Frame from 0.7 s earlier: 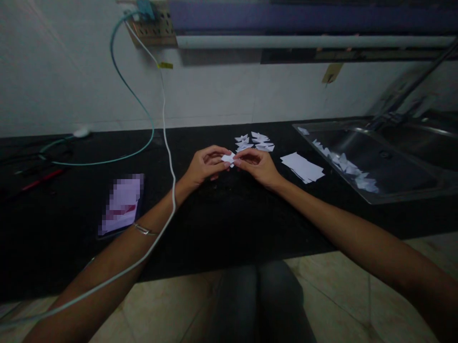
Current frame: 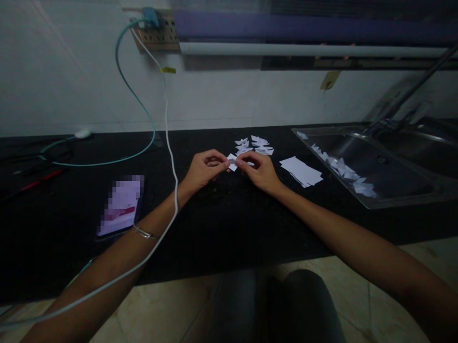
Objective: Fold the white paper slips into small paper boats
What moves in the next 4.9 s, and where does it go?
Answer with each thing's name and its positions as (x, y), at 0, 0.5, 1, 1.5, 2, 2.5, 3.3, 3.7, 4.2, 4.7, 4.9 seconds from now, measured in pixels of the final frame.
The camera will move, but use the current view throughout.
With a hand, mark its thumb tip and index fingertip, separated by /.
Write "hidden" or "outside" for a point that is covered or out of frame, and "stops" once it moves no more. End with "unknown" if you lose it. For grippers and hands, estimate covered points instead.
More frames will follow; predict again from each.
left hand: (231, 164)/(228, 162) (230, 166)/(228, 165) (231, 165)/(222, 156) (235, 165)/(232, 172) (235, 159)/(231, 169) (232, 162)/(231, 162) (231, 161)/(234, 158) (229, 159)/(228, 157) (230, 158)/(229, 157) (228, 158)/(227, 157) (229, 153)/(228, 162)

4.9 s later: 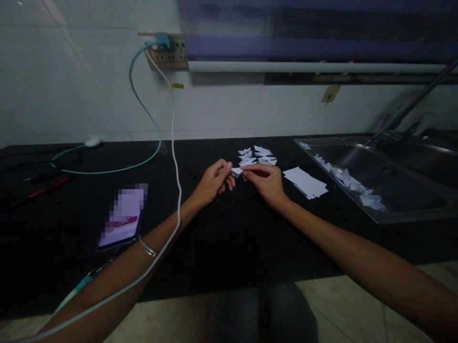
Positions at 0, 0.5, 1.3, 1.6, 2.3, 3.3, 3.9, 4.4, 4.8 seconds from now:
folded white paper boat: (237, 171) (236, 177) (237, 179) (238, 177) (239, 184) (237, 177) (233, 182) (233, 183) (235, 176)
left hand: (233, 164)/(231, 173) (234, 170)/(231, 185) (242, 179)/(237, 193) (241, 173)/(239, 187) (239, 181)/(236, 194) (240, 167)/(235, 192) (240, 176)/(230, 191) (237, 175)/(226, 197) (237, 172)/(234, 185)
right hand: (243, 172)/(241, 169) (238, 173)/(237, 174) (240, 175)/(241, 184) (240, 177)/(240, 180) (241, 182)/(240, 187) (237, 179)/(241, 179) (235, 180)/(239, 185) (236, 178)/(239, 184) (237, 174)/(241, 179)

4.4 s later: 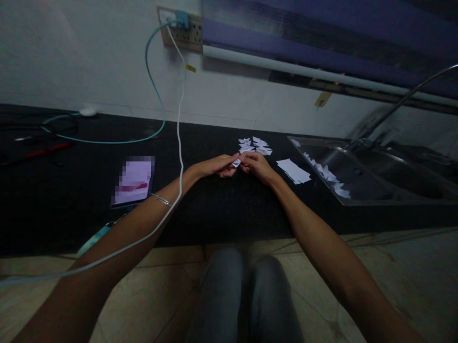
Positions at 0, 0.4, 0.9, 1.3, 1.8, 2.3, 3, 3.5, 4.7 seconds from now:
folded white paper boat: (236, 162) (238, 157) (240, 160) (243, 151) (235, 147) (235, 145) (239, 155) (239, 156) (233, 154)
left hand: (242, 155)/(229, 174) (241, 153)/(236, 164) (242, 155)/(239, 165) (240, 147)/(239, 158) (233, 139)/(232, 151) (237, 143)/(236, 151) (236, 155)/(237, 161) (235, 158)/(234, 162) (235, 149)/(234, 158)
right hand: (239, 158)/(241, 165) (240, 155)/(243, 160) (241, 156)/(241, 164) (246, 149)/(244, 156) (239, 152)/(240, 152) (238, 153)/(240, 153) (239, 154)/(234, 156) (238, 158)/(237, 158) (236, 156)/(236, 156)

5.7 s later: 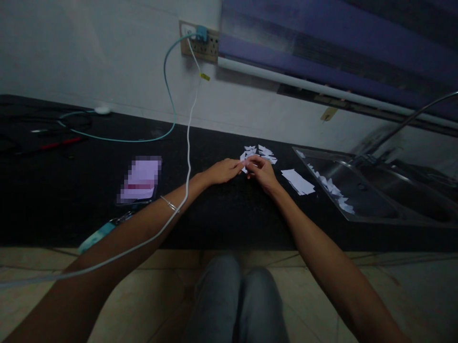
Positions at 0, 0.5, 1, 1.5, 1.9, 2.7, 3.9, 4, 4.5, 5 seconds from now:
folded white paper boat: (244, 166) (245, 166) (244, 167) (259, 161) (268, 167) (272, 168) stops
white paper slip: (298, 182) (298, 182) (298, 182) (298, 182) (298, 182) hidden (297, 180) (298, 176) (241, 173) (237, 178)
left hand: (245, 165)/(242, 175) (243, 164)/(241, 171) (243, 166)/(240, 172) (244, 170)/(238, 176) (244, 172)/(238, 177) (245, 172)/(237, 178) (244, 173)/(238, 179) (244, 173)/(238, 179) (241, 152)/(247, 171) (246, 162)/(251, 172)
right hand: (243, 162)/(245, 164) (246, 166)/(247, 169) (245, 168)/(247, 170) (259, 161)/(260, 161) (271, 169)/(271, 166) unknown

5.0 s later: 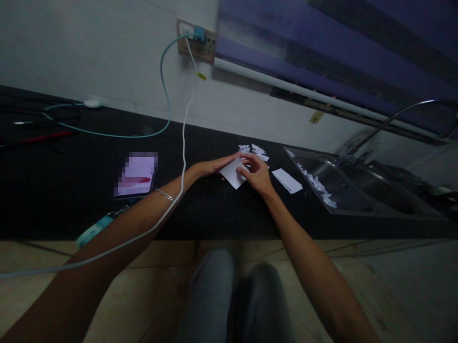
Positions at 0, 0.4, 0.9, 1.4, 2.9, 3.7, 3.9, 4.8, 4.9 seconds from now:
white paper slip: (233, 172) (235, 170) (241, 167) (249, 159) (250, 165) (249, 163) (248, 162) stops
left hand: (241, 159)/(245, 169) (241, 157)/(241, 169) (240, 153)/(238, 159) (241, 160)/(237, 167) (241, 164)/(237, 169) (240, 166)/(234, 171) (240, 166)/(234, 171) (241, 168)/(235, 174) (241, 168)/(235, 175)
right hand: (237, 168)/(239, 157) (241, 162)/(243, 157) (236, 166)/(239, 173) (245, 160)/(246, 167) (241, 163)/(244, 169) stops

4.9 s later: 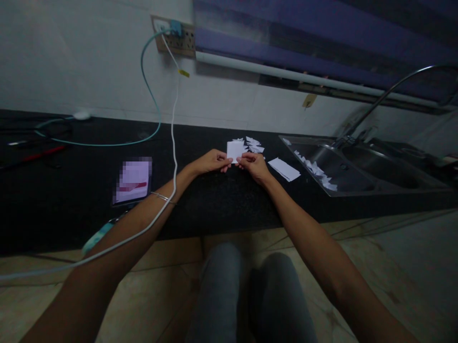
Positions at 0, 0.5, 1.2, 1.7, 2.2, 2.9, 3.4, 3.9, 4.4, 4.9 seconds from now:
white paper slip: (235, 152) (233, 154) (231, 156) (233, 153) (235, 156) (237, 161) (235, 160) stops
left hand: (235, 162)/(230, 170) (233, 158)/(229, 169) (230, 146)/(226, 166) (229, 157)/(230, 154) (231, 157)/(233, 153) (236, 153)/(234, 164) (238, 157)/(231, 168) stops

